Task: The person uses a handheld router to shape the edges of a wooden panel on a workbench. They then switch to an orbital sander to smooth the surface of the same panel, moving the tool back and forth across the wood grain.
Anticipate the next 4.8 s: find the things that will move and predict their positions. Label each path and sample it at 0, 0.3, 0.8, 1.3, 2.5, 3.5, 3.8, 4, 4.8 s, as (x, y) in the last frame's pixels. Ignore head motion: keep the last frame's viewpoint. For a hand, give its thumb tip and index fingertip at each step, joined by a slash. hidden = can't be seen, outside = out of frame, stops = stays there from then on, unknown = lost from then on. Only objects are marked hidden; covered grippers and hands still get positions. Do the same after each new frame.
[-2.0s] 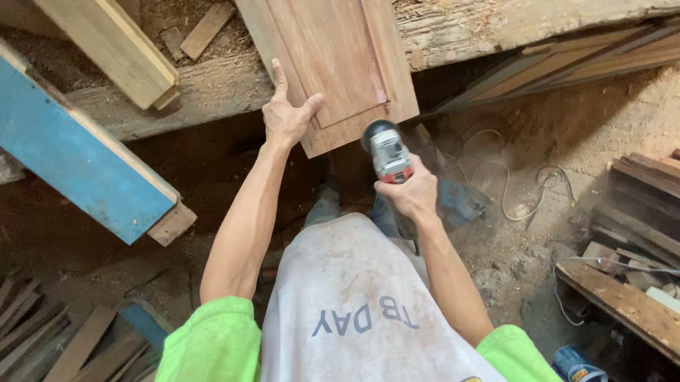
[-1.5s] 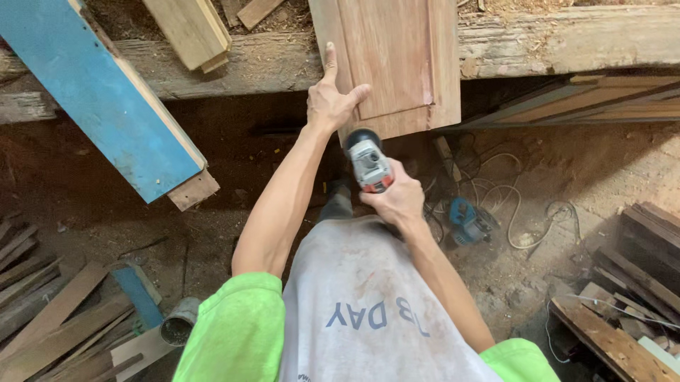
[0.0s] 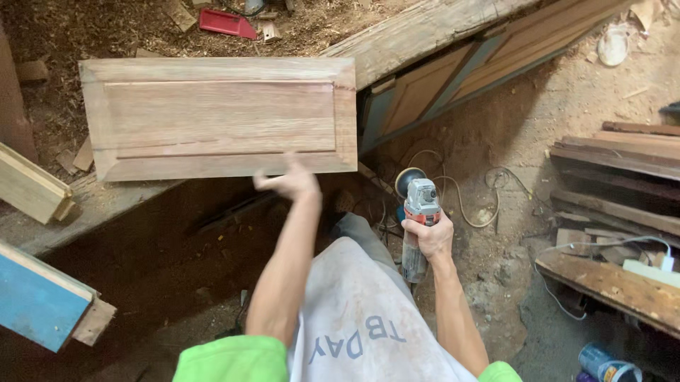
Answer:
wooden cabinet door panel: (220, 118) (245, 116) (286, 94) (266, 95) (284, 97) (273, 95) (275, 93) (272, 95) (275, 99)
grey and red handheld disc sander: (420, 215) (441, 206) (396, 185) (260, 212) (402, 132) (381, 144) (413, 134) (415, 129) (251, 208)
left hand: (288, 153)/(256, 173) (258, 158)/(263, 170) (296, 142)/(301, 149) (196, 153)/(169, 137) (230, 163)/(212, 121) (233, 163)/(206, 119) (235, 163)/(202, 116) (235, 161)/(203, 114) (241, 145)/(218, 104)
right hand: (407, 222)/(416, 207) (426, 212)/(437, 201) (383, 195)/(391, 178) (252, 234)/(265, 192) (386, 140)/(401, 130) (370, 157)/(386, 137) (397, 145)/(412, 131) (397, 137)/(408, 125) (247, 232)/(258, 195)

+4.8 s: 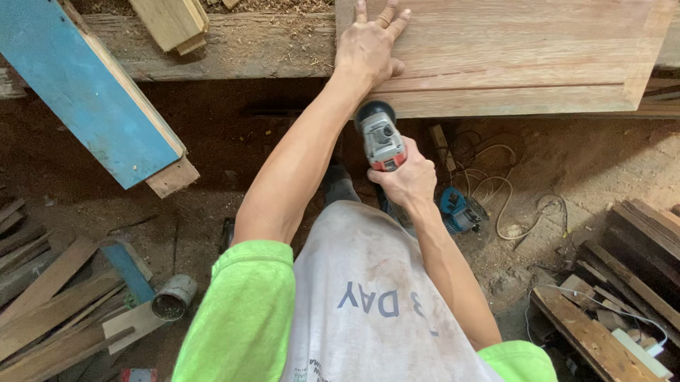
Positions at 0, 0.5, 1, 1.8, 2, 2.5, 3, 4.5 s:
wooden cabinet door panel: (499, 42) (492, 46) (492, 45) (498, 33) (495, 36) (498, 40) (501, 39) (422, 78)
grey and red handheld disc sander: (385, 150) (460, 169) (423, 109) (567, 92) (605, 75) (444, 42) (643, 66) (549, 227)
left hand: (402, 70)/(407, 7) (387, 76)/(381, 26) (357, 107)/(353, 101) (352, 103)/(348, 103) (353, 103)/(350, 102) (353, 102)/(349, 99) (355, 101)/(339, 94) (354, 45)/(339, 54)
right hand: (371, 174)/(396, 138) (438, 173)/(460, 160) (403, 124)/(432, 103) (545, 97)/(563, 84) (576, 77)/(584, 71) (429, 62)/(460, 39) (625, 70)/(627, 61) (585, 236)/(547, 210)

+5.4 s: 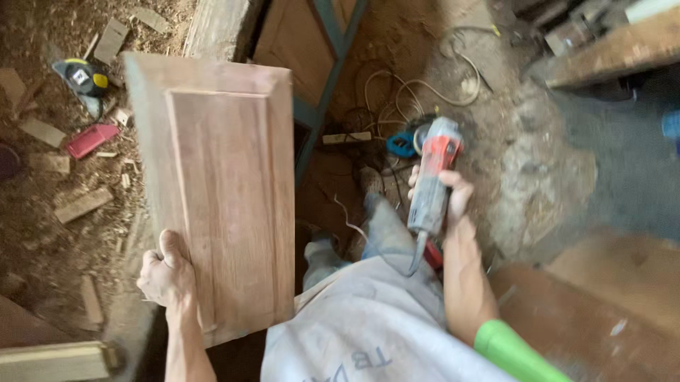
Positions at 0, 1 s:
wooden cabinet door panel: (221, 196) (300, 230)
grey and red handheld disc sander: (436, 172) (379, 111)
left hand: (170, 231)/(171, 261) (260, 262)/(259, 291)
right hand: (445, 176)/(418, 167) (385, 133)/(387, 102)

